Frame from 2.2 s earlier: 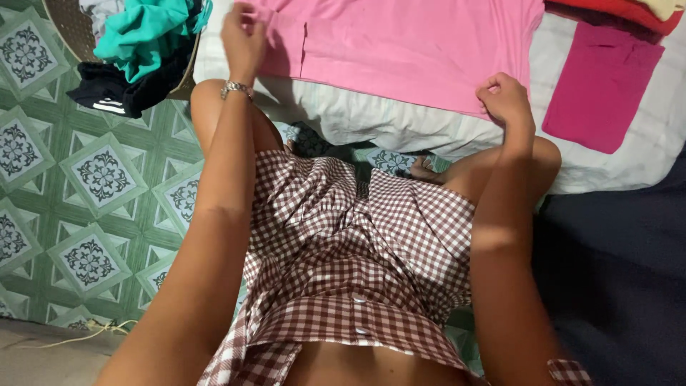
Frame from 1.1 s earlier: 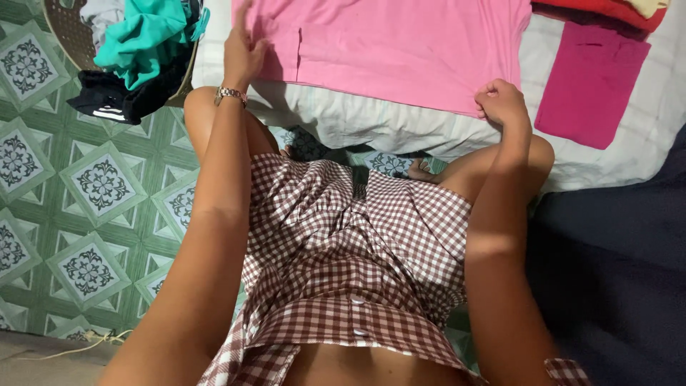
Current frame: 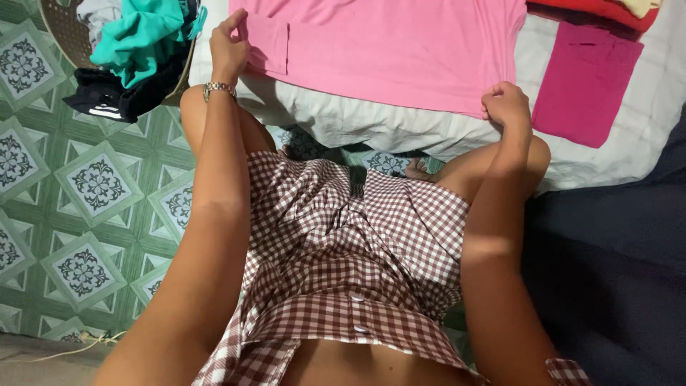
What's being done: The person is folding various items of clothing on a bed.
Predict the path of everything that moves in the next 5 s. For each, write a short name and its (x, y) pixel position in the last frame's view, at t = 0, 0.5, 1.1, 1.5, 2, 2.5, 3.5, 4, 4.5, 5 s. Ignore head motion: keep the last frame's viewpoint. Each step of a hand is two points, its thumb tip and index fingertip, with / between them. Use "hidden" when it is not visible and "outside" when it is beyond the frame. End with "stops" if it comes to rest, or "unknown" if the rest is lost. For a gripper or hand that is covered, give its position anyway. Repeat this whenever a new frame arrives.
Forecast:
left hand: (242, 41)/(242, 5) (239, 27)/(240, 5) (255, 45)/(247, 13) (243, 35)/(250, 22) (239, 39)/(242, 8) (250, 41)/(258, 19) (257, 48)/(246, 13) (247, 37)/(252, 19) (257, 56)/(234, 10) (245, 47)/(220, 24)
right hand: (484, 99)/(485, 96) (485, 100)/(484, 97) (442, 62)/(442, 55) (445, 51)/(448, 45) (484, 84)/(486, 80) (492, 96)/(494, 96) (468, 74)/(467, 62) (440, 62)/(423, 48) (456, 95)/(462, 87) (500, 99)/(509, 87)

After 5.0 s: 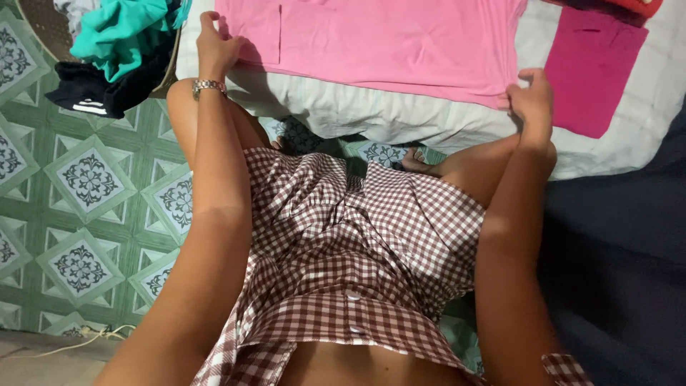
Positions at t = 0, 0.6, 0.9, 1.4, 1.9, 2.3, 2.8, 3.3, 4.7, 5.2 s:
left hand: (242, 37)/(216, 12) (251, 47)/(244, 14) (246, 45)/(240, 15) (204, 17)/(202, 7) (235, 48)/(223, 45) (230, 45)/(222, 45) (218, 38)/(216, 38) (235, 44)/(227, 47) unknown
right hand: (503, 91)/(513, 79) (506, 76)/(503, 78) (496, 93)/(501, 92) (504, 94)/(509, 93) (509, 89)/(519, 90) (510, 92)/(524, 89) (515, 83)/(520, 96) (510, 102)/(516, 99) outside outside

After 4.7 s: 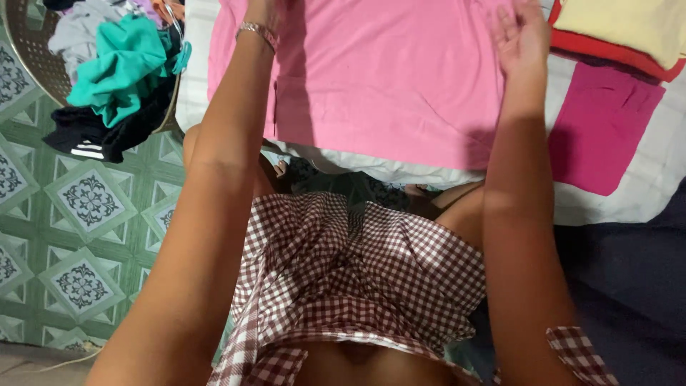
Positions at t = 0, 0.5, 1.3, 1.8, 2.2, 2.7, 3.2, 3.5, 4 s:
right hand: (519, 10)/outside (569, 38)/(557, 39) (535, 52)/(544, 50) (542, 57)/(557, 52) (534, 60)/(549, 52) (532, 67)/(547, 38) (555, 68)/(570, 53) (542, 80)/(550, 70) (500, 83)/(502, 76)

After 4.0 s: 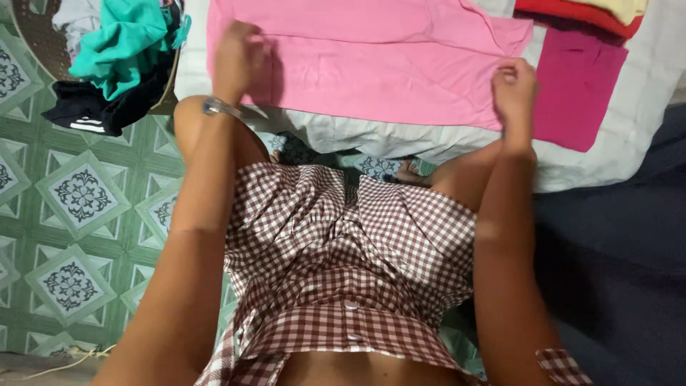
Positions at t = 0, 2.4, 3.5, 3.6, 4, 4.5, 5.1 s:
light pink long-sleeved shirt: (367, 56) (349, 54) (340, 55) (343, 57) (341, 53) (349, 55) (357, 61)
left hand: (255, 42)/(253, 28) outside outside outside outside (169, 4)/outside outside
right hand: (497, 72)/(499, 64) (405, 89)/(404, 80) (434, 46)/(432, 38) (435, 57)/(433, 48) (485, 40)/(489, 22) (516, 31)/(512, 32) (529, 28)/(537, 23)

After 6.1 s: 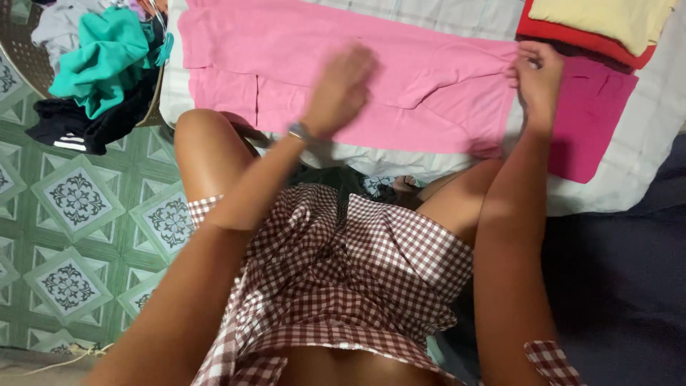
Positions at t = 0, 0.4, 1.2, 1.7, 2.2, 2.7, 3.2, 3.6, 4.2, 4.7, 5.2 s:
light pink long-sleeved shirt: (354, 81) (357, 84) (349, 83) (358, 67) (351, 68) (349, 72) stops
left hand: (357, 80)/(368, 56) (422, 108)/(430, 92) (283, 75)/(288, 68) (212, 38)/(188, 38) (221, 32)/(198, 37) (194, 10)/(181, 9) (209, 21)/(203, 2) (204, 27)/(190, 3) (263, 48)/(258, 13) (272, 36)/(268, 7) (266, 36)/(234, 3)
right hand: (522, 56)/(523, 44) (507, 64)/(505, 58) (489, 59)/(490, 48) (396, 101)/(399, 73) (398, 105)/(399, 73) (398, 101)/(402, 74) (405, 92)/(407, 89) (399, 102)/(402, 95) stops

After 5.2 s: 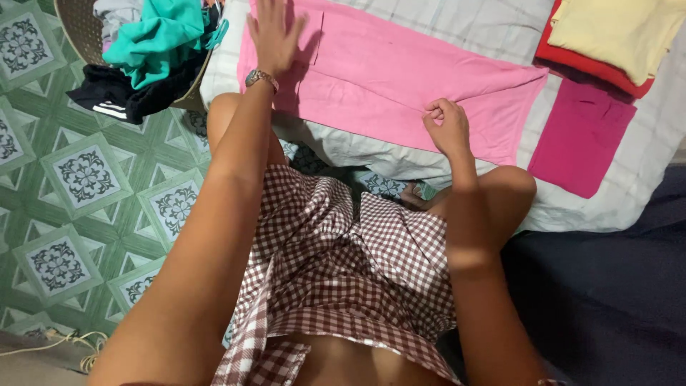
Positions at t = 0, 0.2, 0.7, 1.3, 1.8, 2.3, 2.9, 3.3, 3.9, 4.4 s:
left hand: (313, 32)/outside (274, 18)/outside (272, 56)/(247, 48) (277, 35)/(265, 47) (274, 46)/(267, 43) (259, 94)/(243, 92) (230, 77)/(223, 63) (275, 41)/(278, 33) (260, 28)/(246, 25) (236, 14)/(235, 2)

